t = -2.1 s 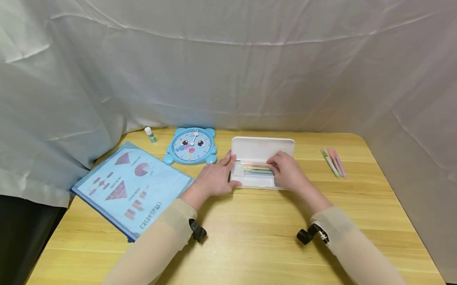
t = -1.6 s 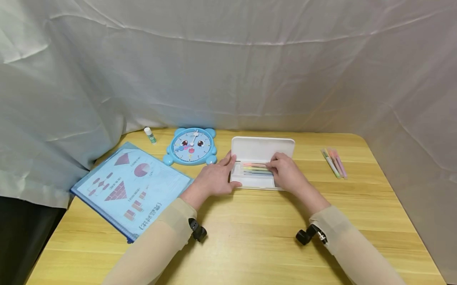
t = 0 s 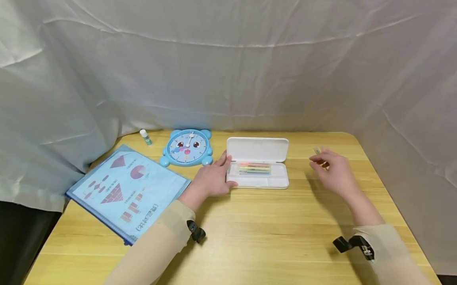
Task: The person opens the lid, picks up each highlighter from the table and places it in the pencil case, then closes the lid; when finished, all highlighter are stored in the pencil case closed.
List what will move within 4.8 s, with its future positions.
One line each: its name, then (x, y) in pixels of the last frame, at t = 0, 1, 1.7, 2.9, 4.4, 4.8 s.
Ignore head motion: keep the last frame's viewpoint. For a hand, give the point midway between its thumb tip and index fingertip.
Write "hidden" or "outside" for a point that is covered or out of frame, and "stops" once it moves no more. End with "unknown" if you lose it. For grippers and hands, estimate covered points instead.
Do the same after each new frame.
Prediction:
green highlighter: (321, 158) (324, 161) (316, 164) (293, 146) (250, 184) (252, 184)
right hand: (311, 162) (329, 171) (325, 170) (305, 155) (261, 182) (274, 175)

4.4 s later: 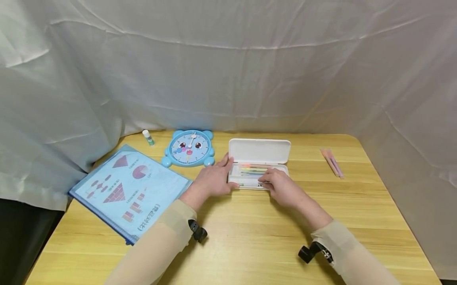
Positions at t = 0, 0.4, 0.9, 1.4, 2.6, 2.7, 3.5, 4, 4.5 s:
orange highlighter: (330, 162) (330, 162) (330, 162) (329, 161) (318, 159) (317, 157) (303, 146) (282, 158) (262, 167)
right hand: (263, 183) (275, 177) (314, 166) (331, 167) (325, 167) (325, 165) (314, 154) (290, 162) (272, 172)

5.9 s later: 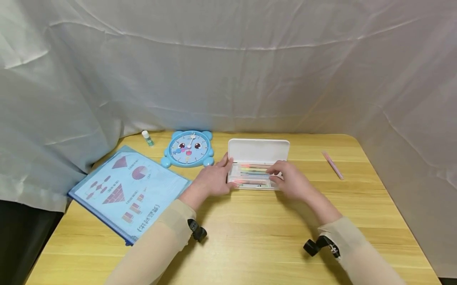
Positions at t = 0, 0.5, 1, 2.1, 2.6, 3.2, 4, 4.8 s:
pink-purple highlighter: (333, 165) (333, 165) (333, 165) (334, 165) (330, 150) (301, 143) (256, 171) (251, 178)
right hand: (270, 175) (293, 168) (326, 162) (340, 172) (338, 158) (311, 152) (267, 172) (261, 180)

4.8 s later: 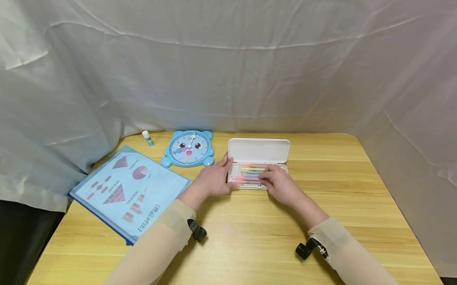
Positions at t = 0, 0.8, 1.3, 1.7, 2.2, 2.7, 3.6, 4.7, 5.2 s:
right hand: (261, 180) (261, 179) (275, 157) (290, 139) (290, 141) (286, 146) (287, 149) (289, 154) (290, 160)

